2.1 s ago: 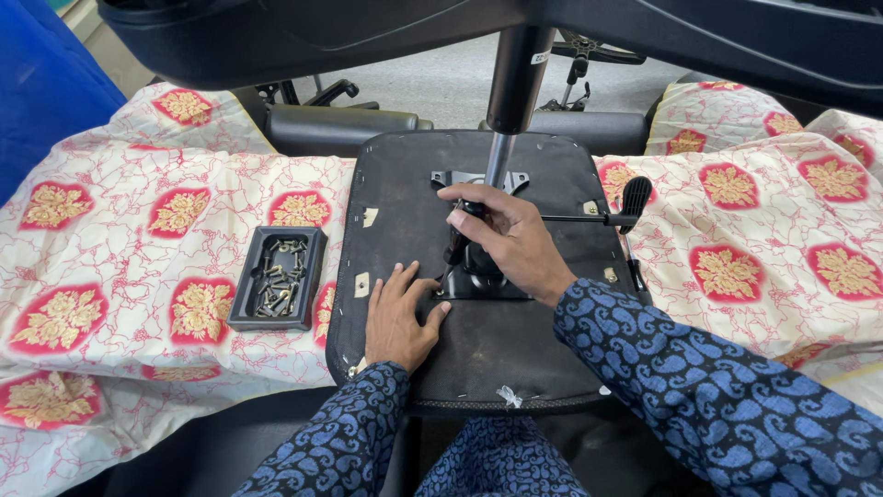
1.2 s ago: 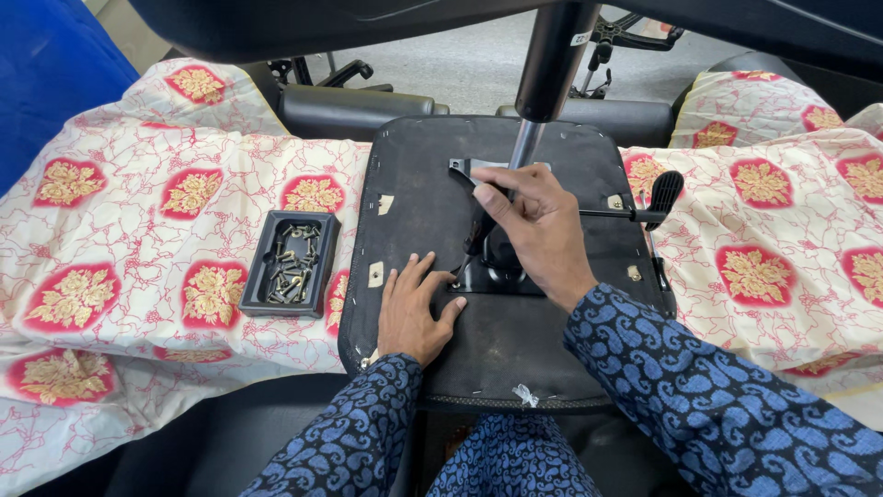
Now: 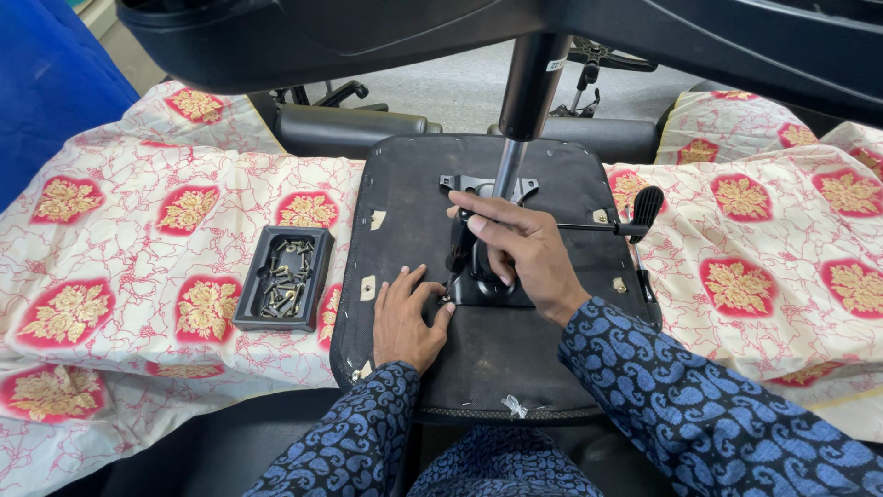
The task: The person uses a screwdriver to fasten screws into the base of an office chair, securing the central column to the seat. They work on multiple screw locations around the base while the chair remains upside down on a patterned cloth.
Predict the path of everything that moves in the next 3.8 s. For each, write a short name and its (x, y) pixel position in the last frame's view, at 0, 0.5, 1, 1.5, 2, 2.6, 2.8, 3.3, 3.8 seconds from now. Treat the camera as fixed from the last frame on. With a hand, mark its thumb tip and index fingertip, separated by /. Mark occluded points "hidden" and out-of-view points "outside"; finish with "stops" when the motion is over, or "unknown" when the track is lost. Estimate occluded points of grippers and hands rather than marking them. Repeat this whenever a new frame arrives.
small black-handled screwdriver: (459, 254) (544, 266) (690, 259) (675, 271) stops
large black-handled screwdriver: (643, 276) (643, 276) (643, 276) (643, 276) (646, 280) (671, 293) (631, 308) (526, 298) (508, 265)
right hand: (477, 223)/(457, 197) (597, 210)/(595, 200) (724, 286)/(696, 283) (657, 307)/(688, 327) (640, 301)/(649, 302) (658, 286)/(654, 296) (608, 295)/(595, 302) (560, 318)/(569, 294) (547, 236)/(580, 197)

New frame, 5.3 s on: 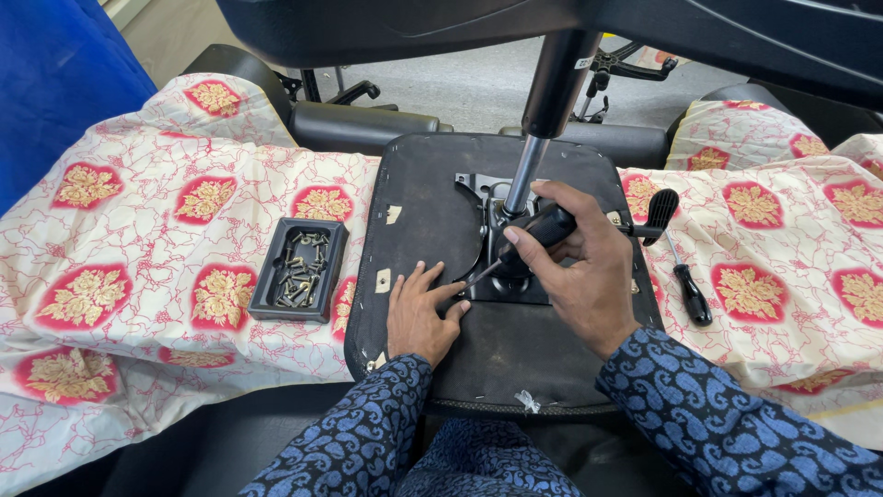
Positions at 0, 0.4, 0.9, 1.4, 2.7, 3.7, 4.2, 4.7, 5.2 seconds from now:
large black-handled screwdriver: (510, 251) (498, 236) (491, 229) (491, 229) (523, 231) (516, 237) (491, 245) (481, 238) (488, 229)
right hand: (514, 234)/(538, 183) (503, 207)/(512, 158) (497, 185)/(494, 138) (510, 178)/(499, 142) (518, 187)/(551, 155) (524, 203)/(555, 159) (486, 225)/(517, 174) (466, 215)/(488, 165) (479, 201)/(500, 143)

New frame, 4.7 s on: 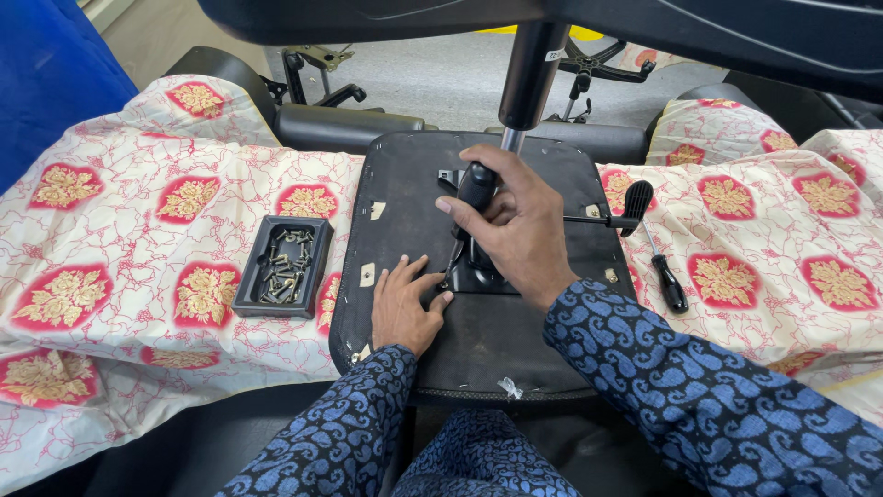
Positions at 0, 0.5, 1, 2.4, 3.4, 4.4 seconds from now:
large black-handled screwdriver: (462, 229) (468, 220) (465, 213) (466, 212) (463, 212) (470, 211)
right hand: (445, 204)/(465, 155) (457, 190)/(477, 133) (462, 167)/(468, 135) (465, 155)/(461, 124) (474, 158)/(470, 128) (480, 154)/(483, 127)

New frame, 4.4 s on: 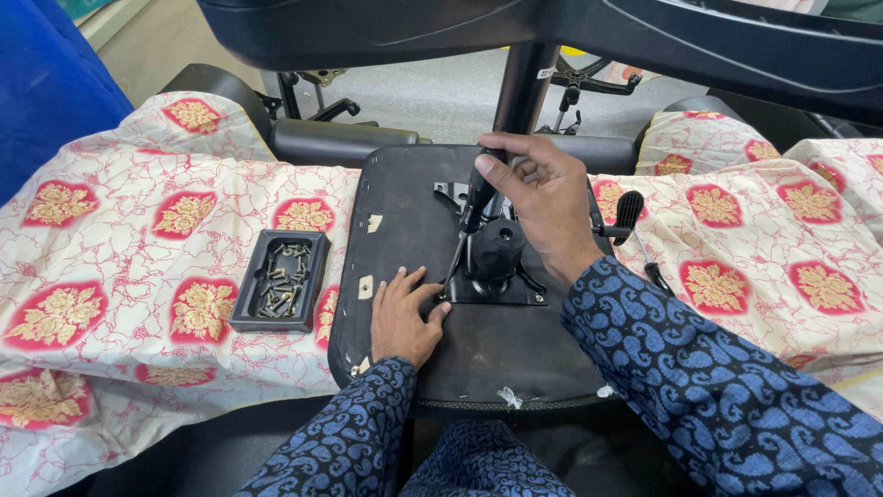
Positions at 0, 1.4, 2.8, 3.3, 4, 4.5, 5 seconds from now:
large black-handled screwdriver: (469, 222) (462, 234) (442, 231) (455, 224) (455, 227) (470, 229) (471, 226)
right hand: (479, 167)/(480, 141) (456, 212)/(461, 164) (428, 212)/(428, 166) (461, 188)/(459, 144) (470, 186)/(463, 157) (468, 209)/(476, 144) (462, 202)/(482, 148)

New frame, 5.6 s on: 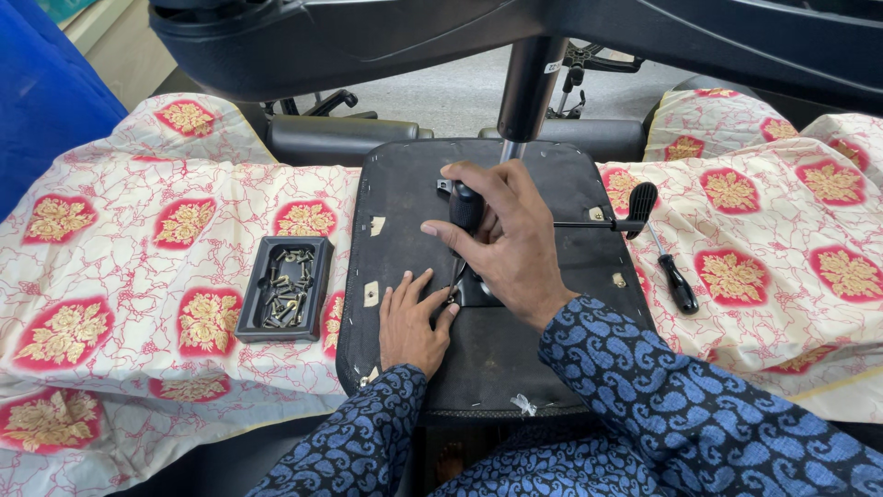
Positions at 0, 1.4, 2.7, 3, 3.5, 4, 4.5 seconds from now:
right hand: (429, 234)/(445, 175) (475, 192)/(467, 150) (472, 186)/(469, 155) (485, 188)/(466, 161) (492, 175)/(483, 147) (474, 184)/(471, 151) (472, 181)/(467, 146)

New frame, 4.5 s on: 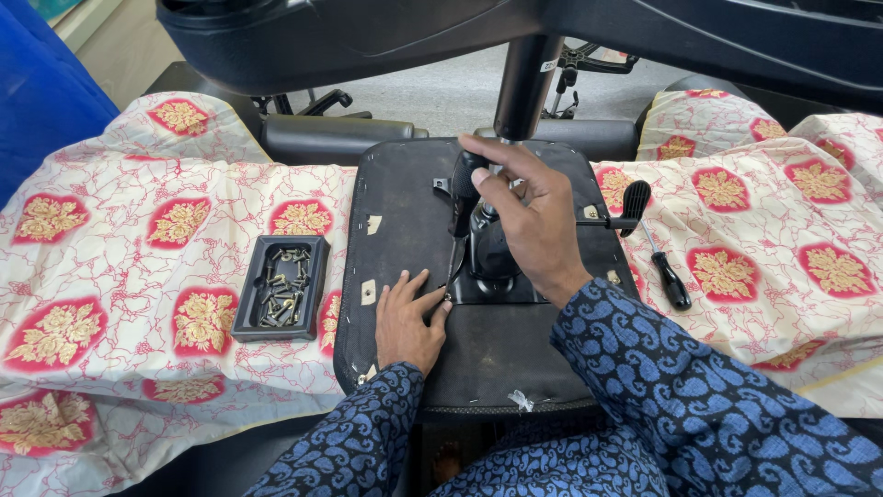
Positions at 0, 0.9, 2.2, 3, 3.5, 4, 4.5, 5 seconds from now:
right hand: (468, 178)/(463, 143) (462, 169)/(461, 141) (474, 167)/(471, 150) stops

